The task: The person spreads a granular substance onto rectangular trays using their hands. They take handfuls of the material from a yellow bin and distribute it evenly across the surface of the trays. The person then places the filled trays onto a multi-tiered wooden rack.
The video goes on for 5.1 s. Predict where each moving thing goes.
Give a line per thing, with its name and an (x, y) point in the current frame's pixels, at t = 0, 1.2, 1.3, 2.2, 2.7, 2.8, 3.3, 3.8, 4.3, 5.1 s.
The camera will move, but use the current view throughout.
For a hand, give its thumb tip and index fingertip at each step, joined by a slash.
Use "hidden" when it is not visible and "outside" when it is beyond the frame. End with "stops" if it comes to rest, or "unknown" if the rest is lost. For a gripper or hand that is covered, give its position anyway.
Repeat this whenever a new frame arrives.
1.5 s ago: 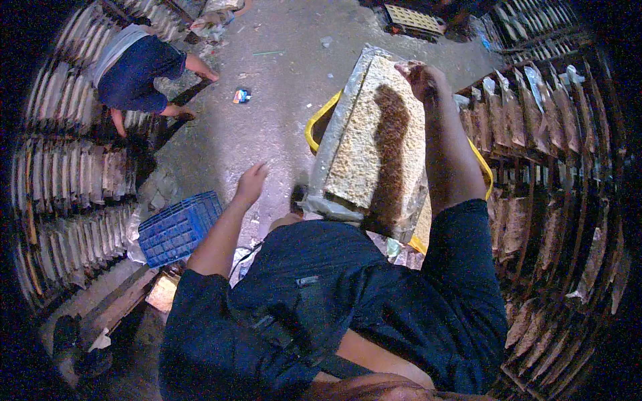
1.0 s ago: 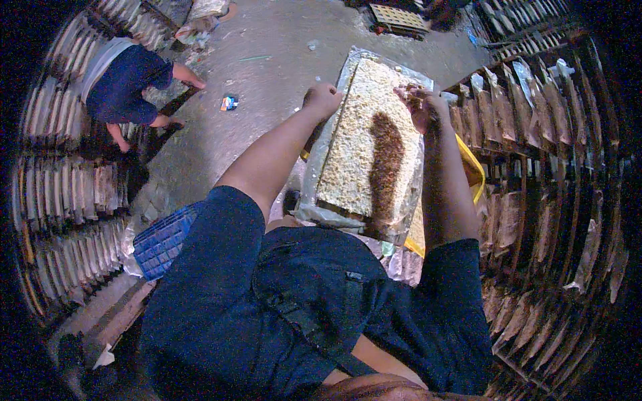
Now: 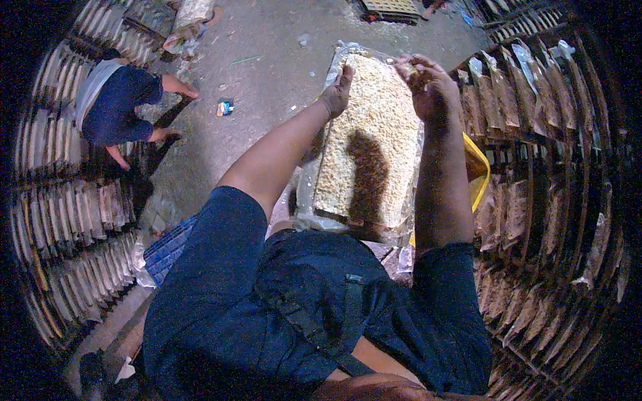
plastic-lined tray with granule-covered slab: (369, 142) (369, 142) (369, 142) (369, 142) (369, 142) (369, 142) (371, 138) (372, 141) (372, 138) (501, 217)
left hand: (345, 71)/(348, 65) (328, 149)/(341, 129) (344, 169)/(347, 139) (317, 171)/(337, 147) (331, 168)/(328, 144) (320, 152)/(305, 129) (317, 144)/(309, 136) (317, 154)/(310, 146) (301, 174)/(306, 173) (427, 175)/(428, 194)
right hand: (406, 68)/(404, 59) (425, 139)/(405, 137) (452, 142)/(438, 136) (441, 178)/(434, 167) (423, 157)/(419, 149) (447, 129)/(444, 121) (464, 159)/(457, 139) (455, 174)/(460, 159) (410, 187)/(402, 188) (481, 295)/(469, 289)

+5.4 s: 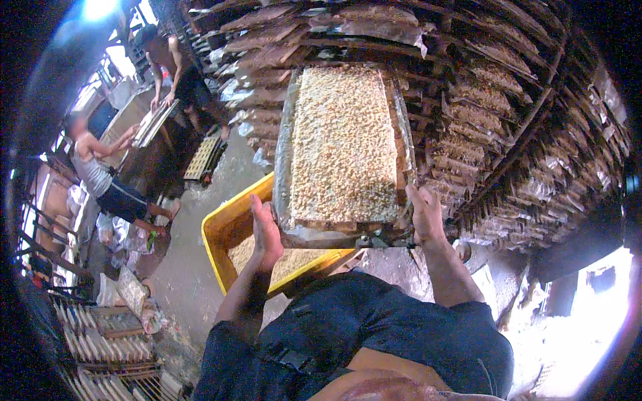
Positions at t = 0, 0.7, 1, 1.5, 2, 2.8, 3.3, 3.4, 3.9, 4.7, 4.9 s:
plastic-lined tray with granule-covered slab: (343, 148) (347, 160) (340, 144) (342, 120) (342, 122) (345, 120) stops
plastic-lined tray with white slab: (366, 24) (366, 24) (366, 24) (366, 24) (366, 24) (366, 24) (366, 24) (366, 24) (366, 24) (317, 78) (320, 69)
left hand: (249, 198)/(287, 200) (248, 177)/(268, 170) (256, 148)/(263, 148) (271, 102)/(275, 104) (271, 98)/(270, 101) (281, 116)/(279, 111) (271, 139)/(273, 142) (277, 160)/(273, 163) (268, 173)/(269, 170) (252, 235)/(250, 230) (248, 242)/(245, 235)
right hand: (410, 188)/(411, 200) (402, 188)/(400, 183) (393, 150)/(399, 142) (391, 115)/(395, 109) (390, 117)/(393, 114) (395, 135)/(399, 126) (385, 193)/(390, 185) (389, 189)/(394, 187) (392, 185)/(402, 172) (373, 87)/(368, 77) (386, 84)/(372, 75)

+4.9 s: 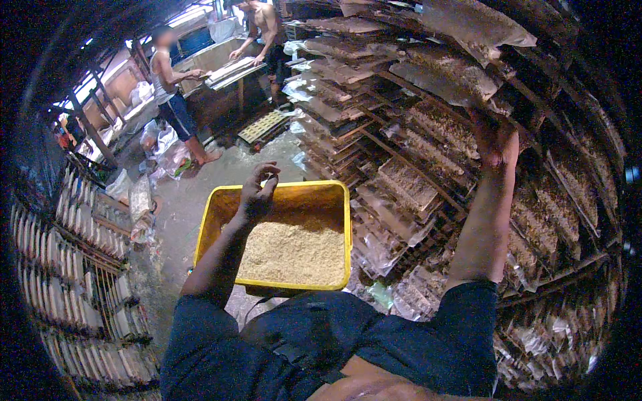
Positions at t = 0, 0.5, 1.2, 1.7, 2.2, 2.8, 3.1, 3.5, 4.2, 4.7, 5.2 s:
plastic-lined tray with white slab: (446, 74) (442, 110) (372, 191) (272, 221) (251, 235) (244, 233) (251, 231) stops
left hand: (274, 179)/(277, 171) (295, 80)/(324, 95) (283, 183)/(303, 184) (211, 251)/(228, 255) (213, 273)/(223, 283) (209, 277)/(218, 288) (210, 276)/(207, 283) (192, 254)/(207, 244) (207, 261)/(226, 247) (262, 263)/(243, 245) (276, 263)/(256, 240)
right hand: (495, 111)/(485, 101) (503, 181)/(497, 166) (424, 313)/(422, 291) (345, 298)/(341, 273) (326, 271)/(318, 265) (290, 232)/(294, 223) (311, 249)/(309, 250) (356, 205)/(346, 205) (270, 237)/(265, 236) (295, 209)/(287, 210) (279, 179)/(274, 182)

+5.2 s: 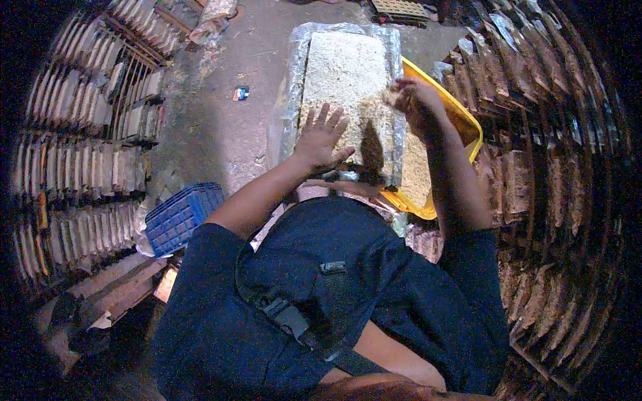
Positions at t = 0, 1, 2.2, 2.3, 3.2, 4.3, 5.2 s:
left hand: (352, 150)/(346, 117) (367, 120)/(361, 95) (305, 73)/(316, 67) (306, 71)/(314, 67) (260, 88)/(275, 82) (299, 37)/(318, 38) (297, 49)/(280, 50)
right hand: (405, 81)/(398, 78) (409, 179)/(414, 171) (382, 68)/(376, 72) (388, 62)/(380, 64) (423, 119)/(425, 119) (362, 42)/(353, 46) (380, 22)/(372, 21)

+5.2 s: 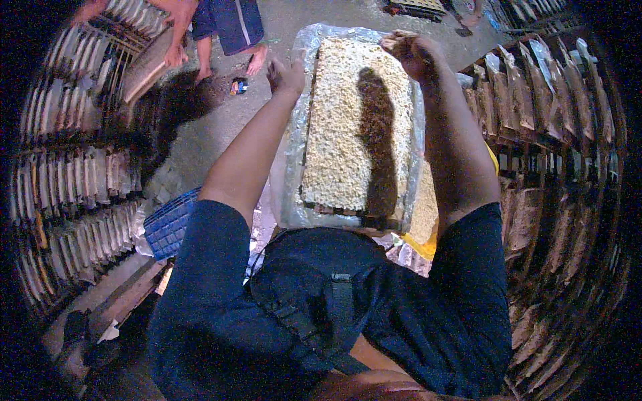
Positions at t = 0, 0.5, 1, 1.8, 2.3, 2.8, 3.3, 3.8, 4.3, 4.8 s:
plastic-lined tray with white slab: (357, 127) (357, 124) (355, 128) (359, 134) (360, 135) (357, 133) (361, 134) (358, 134) (362, 133) (371, 134)
left hand: (301, 59)/(280, 57) (300, 86)/(293, 84) (284, 132)/(281, 138) (292, 176)/(290, 176) (295, 174)/(294, 166) (296, 152)/(295, 142) (293, 154)/(291, 150) (311, 148)/(307, 141) (293, 155)/(291, 151) (285, 159)/(298, 160)
right hand: (404, 36)/(395, 32) (395, 48)/(385, 41) (421, 46)/(420, 48) (407, 182)/(405, 172) (406, 205)/(404, 198) (463, 110)/(471, 93) (427, 200)/(431, 201) (420, 101)/(418, 94) (434, 95)/(438, 89) (425, 184)/(412, 187)

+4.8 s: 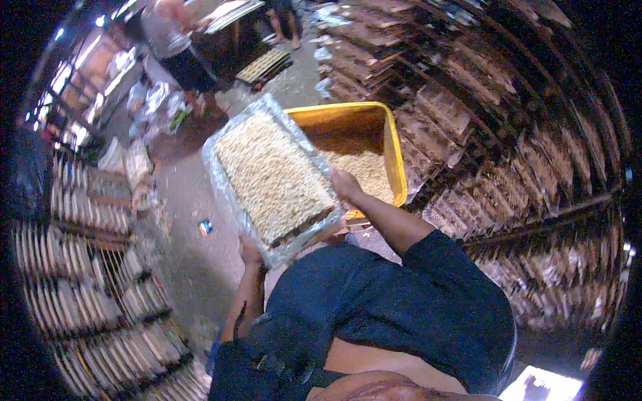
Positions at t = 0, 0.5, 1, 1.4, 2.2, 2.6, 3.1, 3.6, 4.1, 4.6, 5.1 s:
plastic-lined tray with white slab: (273, 178) (313, 144) (465, 98) (472, 95) (464, 57) (466, 51) (471, 59) (481, 64) (481, 64) (481, 64) hidden
plastic-lined tray with white slab: hidden hidden hidden hidden hidden hidden hidden (507, 13) outside (507, 24) (410, 138)
left hand: (241, 230)/(255, 227) (228, 198)/(247, 190) (370, 77)/(376, 89) (387, 47)/(378, 57) outside outside outside (412, 9)/outside (270, 67)/(277, 67) outside/(335, 5) (278, 74)/(303, 71)
right hand: (330, 171)/(332, 180) (378, 176)/(374, 182) (512, 179)/(501, 176) (521, 174)/(510, 168) (513, 92)/(511, 90) (517, 87)/(517, 81) (505, 106)/(512, 102) (526, 89)/(533, 84) (520, 25)/(514, 16) (552, 103)/(546, 87) (464, 275)/(481, 228)

